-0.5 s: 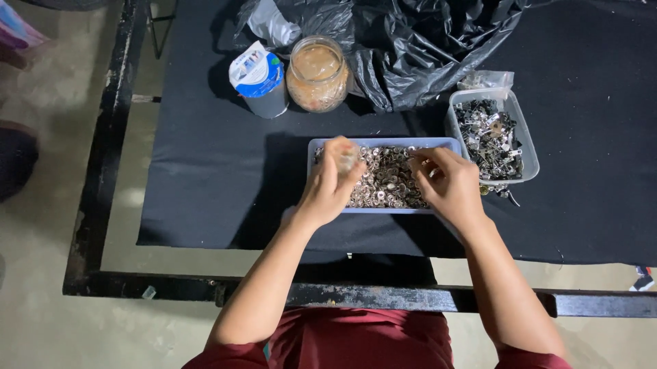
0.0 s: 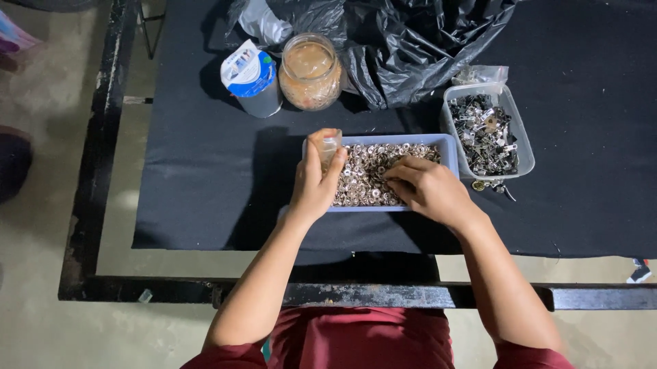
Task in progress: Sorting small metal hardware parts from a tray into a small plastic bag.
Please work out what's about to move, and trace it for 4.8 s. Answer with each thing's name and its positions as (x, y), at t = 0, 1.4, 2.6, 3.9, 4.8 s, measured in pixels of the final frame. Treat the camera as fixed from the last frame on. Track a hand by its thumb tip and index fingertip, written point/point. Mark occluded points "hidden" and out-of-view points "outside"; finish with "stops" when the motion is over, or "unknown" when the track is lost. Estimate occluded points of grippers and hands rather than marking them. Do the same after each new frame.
small clear plastic bag: (327, 147) (342, 155) (346, 155) (360, 192) (361, 196)
small metal hardware part: hidden hidden (379, 168) (380, 188) (381, 188)
left hand: (344, 151)/(336, 135) (358, 160)/(350, 145) (360, 163)/(352, 147) (375, 194)/(375, 181) (375, 198)/(373, 188)
right hand: (391, 184)/(386, 177) (390, 180)/(382, 169) (388, 175)/(382, 172) (382, 194)/(381, 186) (378, 195)/(383, 184)

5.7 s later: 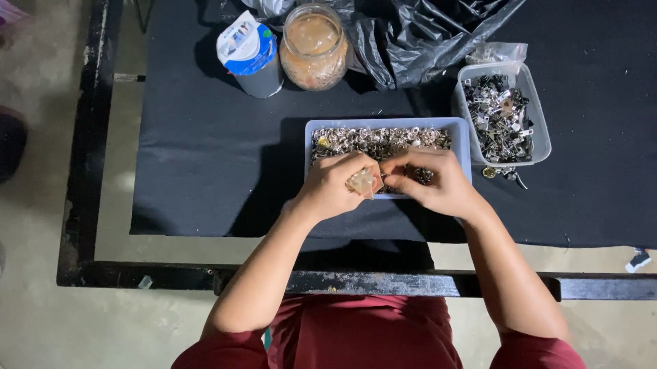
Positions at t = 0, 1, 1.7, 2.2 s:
small clear plastic bag: (362, 181) (373, 168) stops
small metal hardware part: (383, 174) (394, 166) hidden hidden
left hand: (377, 184)/(375, 175) (382, 182)/(387, 154) (378, 173)/(381, 151) (380, 175)/(382, 152)
right hand: (386, 179)/(383, 171) (397, 166)/(396, 164) (389, 178)/(389, 156) (389, 175)/(384, 161)

